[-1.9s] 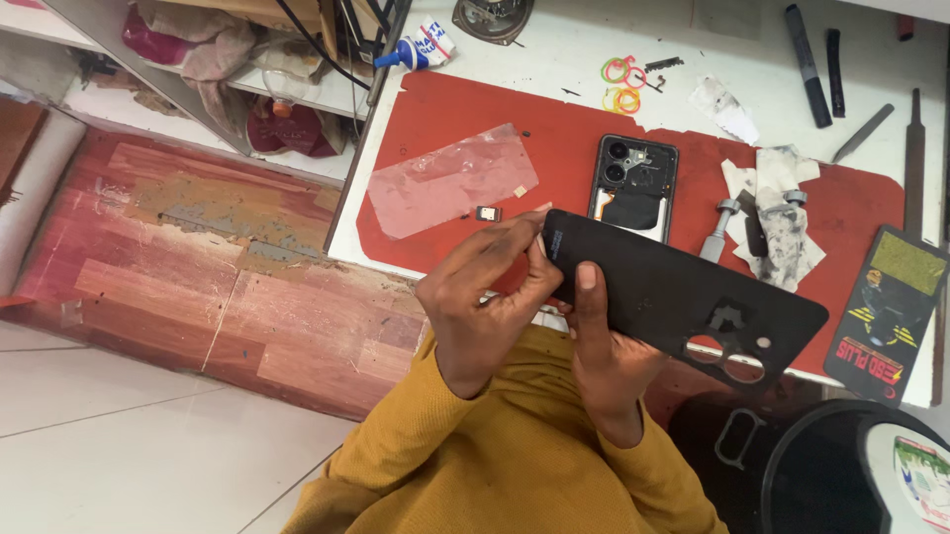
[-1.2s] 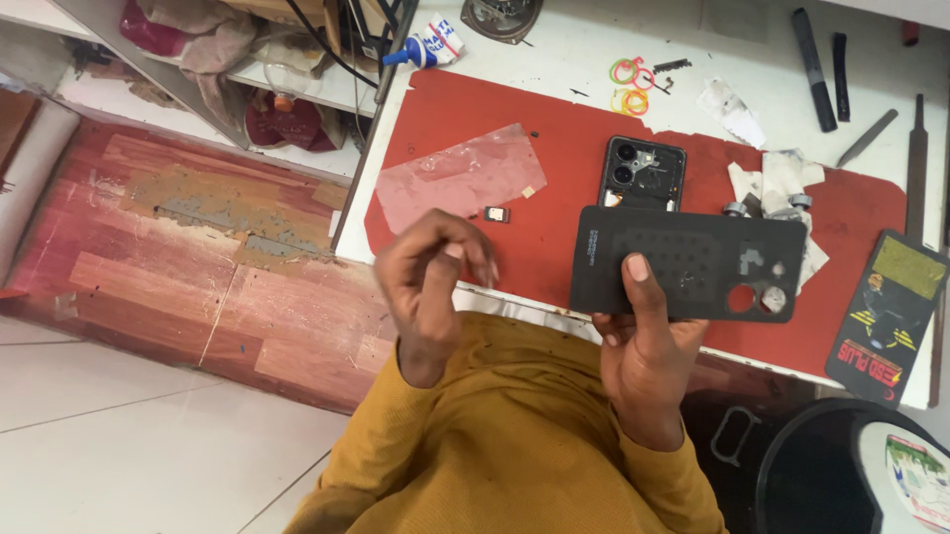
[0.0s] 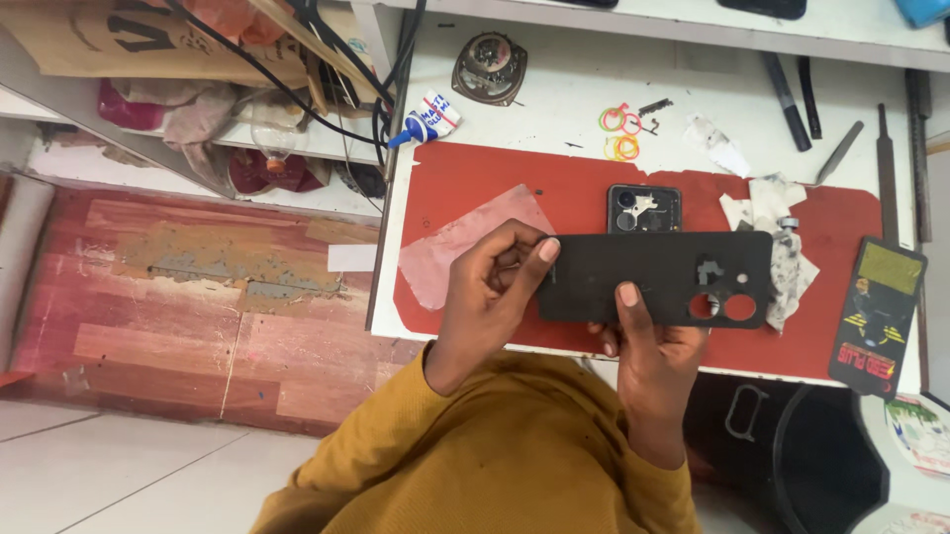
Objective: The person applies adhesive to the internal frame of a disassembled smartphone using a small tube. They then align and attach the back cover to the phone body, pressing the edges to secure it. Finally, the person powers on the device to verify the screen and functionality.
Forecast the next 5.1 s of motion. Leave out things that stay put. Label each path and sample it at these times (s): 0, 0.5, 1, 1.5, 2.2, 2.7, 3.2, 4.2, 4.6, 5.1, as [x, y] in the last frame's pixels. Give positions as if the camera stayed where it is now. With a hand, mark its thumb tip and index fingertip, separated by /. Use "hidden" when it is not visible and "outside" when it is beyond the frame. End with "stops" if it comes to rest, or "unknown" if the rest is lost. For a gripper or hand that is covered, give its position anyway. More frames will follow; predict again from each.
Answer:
dark phone back cover: [655, 277] [754, 213] [747, 182] [661, 240] [648, 271] [458, 206] [392, 218] [413, 213] [421, 213] [454, 222]
tiny beige sticker: [517, 241] [517, 241] [517, 241] [517, 241] [517, 241] [517, 241] [517, 241] [498, 257] [487, 249] [474, 238]
left hand: [550, 248]/[552, 259] [680, 302]/[703, 290] [624, 276]/[627, 267] [529, 260]/[538, 256] [523, 253]/[531, 255] [496, 243]/[441, 179] [369, 211]/[366, 181] [395, 209]/[378, 177] [403, 205]/[390, 174] [451, 206]/[429, 164]
right hand: [629, 290]/[621, 291] [779, 245]/[772, 201] [745, 244]/[773, 183] [624, 283]/[637, 240] [611, 296]/[636, 257] [505, 290]/[471, 231] [504, 291]/[514, 266] [501, 258]/[510, 250] [513, 229]/[518, 225] [492, 228]/[484, 213]

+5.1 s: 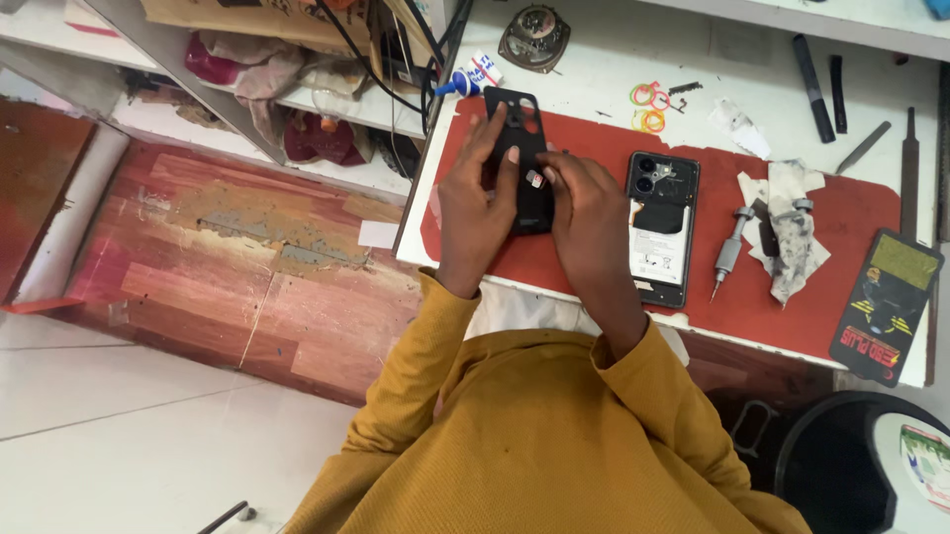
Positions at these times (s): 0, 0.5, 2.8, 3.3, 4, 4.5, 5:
dark phone back cover: [520, 157] [504, 177] [542, 177] stops
black and red adhesive tube: hidden hidden hidden [601, 219] [684, 243] [694, 271] [687, 298]
tiny beige sticker: [534, 178] hidden hidden hidden hidden [581, 164] [581, 164]
left hand: [515, 146]/[502, 100] [484, 177]/[480, 138] unknown
right hand: [551, 172]/[545, 158] [535, 188]/[538, 167] [592, 174]/[603, 154] [666, 219]/[664, 178] [725, 283]/[734, 275] [701, 288]/[699, 285] [660, 302]/[649, 296]

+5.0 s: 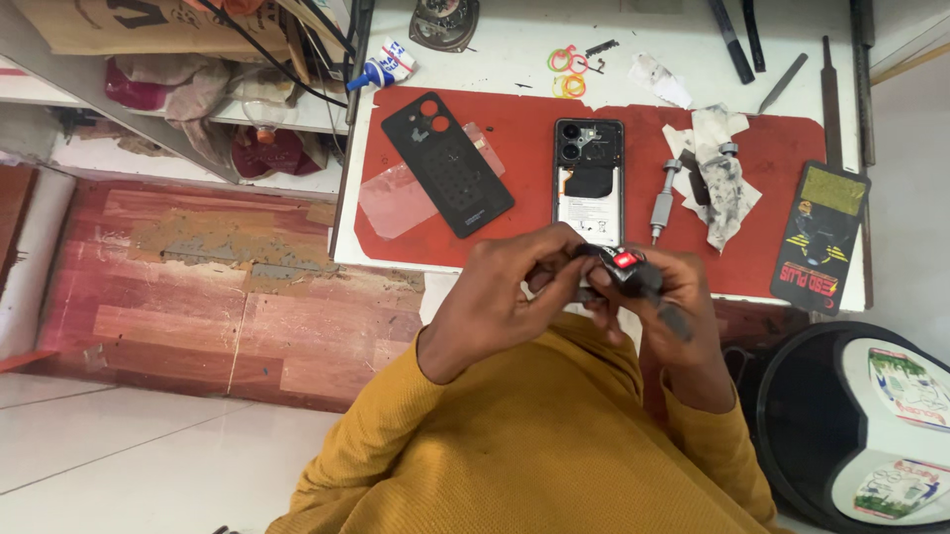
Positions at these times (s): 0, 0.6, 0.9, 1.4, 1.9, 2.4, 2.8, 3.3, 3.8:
black and red adhesive tube: [623, 267] [613, 241] [610, 257] [630, 262] [645, 294] [627, 311] [583, 260] [582, 241] [593, 226]
small black tube cap: [674, 320] [674, 193] [663, 186] [669, 179] [657, 196] [638, 237] [576, 184] [594, 172] [678, 228]
left hand: [584, 263]/[579, 262] [578, 264]/[576, 279] [581, 263]/[561, 273] [605, 273]/[588, 280] [623, 297]/[621, 308] [611, 311]/[604, 312] [575, 256]/[573, 271] [562, 237]/[568, 242] [557, 243]/[571, 220]
right hand: [601, 274]/[591, 269] [595, 250]/[589, 250] [605, 256]/[594, 296] [623, 255]/[610, 270] [659, 286]/[633, 284] [641, 297]/[623, 314] [619, 300]/[628, 265] [600, 280]/[603, 273] [581, 252]/[589, 234]

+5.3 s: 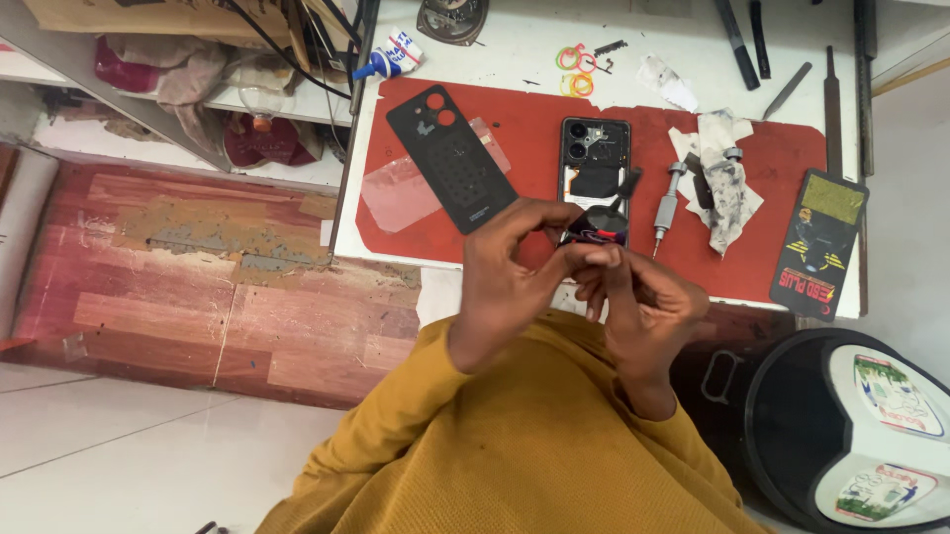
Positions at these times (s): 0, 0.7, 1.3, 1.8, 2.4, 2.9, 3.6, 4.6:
opened smartphone body: [595, 181] [595, 181] [595, 181] [595, 181] [595, 181] [595, 181] [576, 200] [536, 199]
black and red adhesive tube: [597, 228] [615, 232] [669, 225] [647, 202] [727, 213] [641, 200] [645, 211] [566, 179]
small black tube cap: [629, 184] hidden hidden hidden hidden [493, 60] stops
left hand: [588, 250]/[575, 216] [599, 254]/[605, 230] [625, 218]/[646, 187] [618, 159]/[622, 153] [521, 95]/[519, 100] [551, 127]/[558, 111] [493, 132]/[561, 117] [493, 155]/[568, 129]
right hand: [611, 253]/[591, 250] [628, 258]/[612, 230] [667, 226]/[662, 201] [650, 204]/[655, 170] [749, 232]/[726, 189] [665, 204]/[633, 180] [668, 224]/[644, 187] [567, 168]/[559, 145]

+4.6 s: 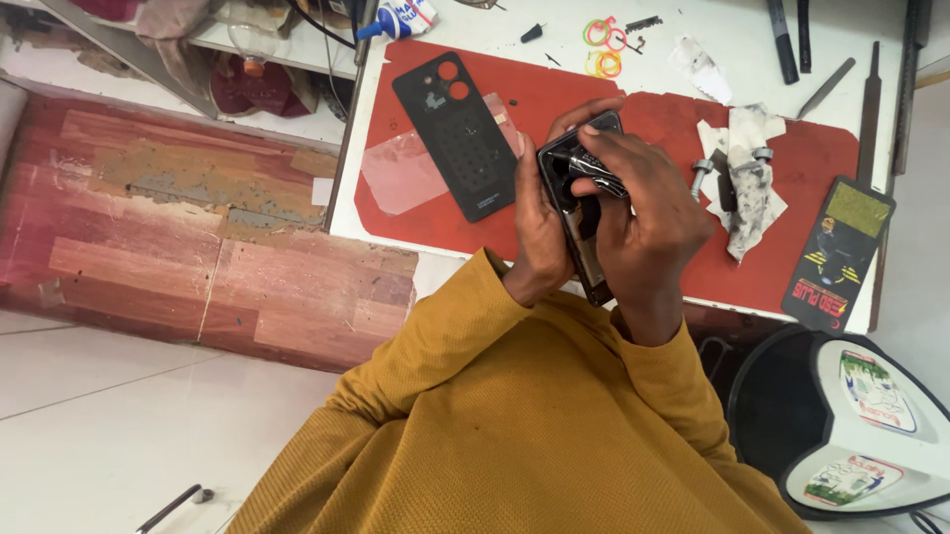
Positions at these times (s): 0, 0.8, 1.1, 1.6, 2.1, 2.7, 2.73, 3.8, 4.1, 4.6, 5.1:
opened smartphone body: [582, 208] [578, 207] [579, 207] [581, 209] [581, 207] [585, 206] [584, 207] [602, 208] [603, 208] [584, 209] [587, 212]
black and red adhesive tube: [597, 174] [588, 177] [589, 177] [600, 170] [599, 168] [600, 171] [602, 171] [690, 167] [675, 158] [613, 157] [621, 156]
left hand: [516, 137]/[602, 116] [515, 142]/[602, 120] [514, 143]/[604, 119] [517, 145]/[606, 122] [513, 146]/[605, 121] [516, 147]/[607, 122] [517, 147]/[607, 122] [519, 148]/[611, 122] [518, 148]/[612, 127] [531, 156]/[597, 139] [565, 188]/[557, 153]
right hand: [598, 161]/[595, 135] [595, 158]/[593, 134] [599, 154]/[595, 132] [581, 158]/[605, 133] [592, 146]/[610, 126] [603, 148]/[615, 128] [605, 147]/[617, 126] [689, 168]/[686, 133] [669, 148]/[656, 126] [626, 147]/[605, 124] [639, 144]/[617, 121]

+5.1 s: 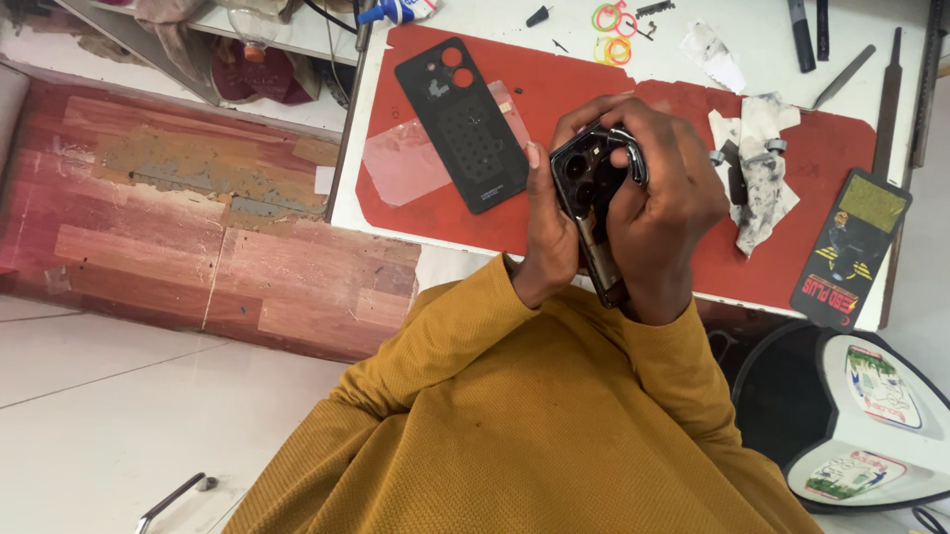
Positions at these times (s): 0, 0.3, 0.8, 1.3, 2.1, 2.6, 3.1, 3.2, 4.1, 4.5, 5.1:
opened smartphone body: [591, 208] [595, 208] [599, 208] [602, 208] [605, 209] [605, 205] [670, 202] [668, 237] [604, 174] stops
black and red adhesive tube: [626, 150] [635, 146] [641, 143] [650, 137] [660, 130] [743, 149] [832, 188] [849, 166] [579, 217] [566, 221] [562, 224]
left hand: [568, 181]/[560, 145] [527, 146]/[610, 117] [525, 145]/[612, 116] [526, 148]/[614, 118] [522, 150]/[616, 119] [521, 143]/[612, 112] [558, 128]/[649, 95] [604, 130]/[712, 133] [583, 142]/[620, 133] [584, 141]/[622, 134] [589, 138]/[627, 148]
right hand: [645, 138]/[623, 113] [650, 134]/[631, 109] [666, 137]/[643, 103] [670, 131]/[652, 102] [681, 131]/[664, 96] [745, 150]/[726, 122] [832, 191]/[841, 168] [848, 170]/[842, 160] [578, 206]/[571, 184] [588, 220]/[565, 189] [567, 209]/[563, 188]

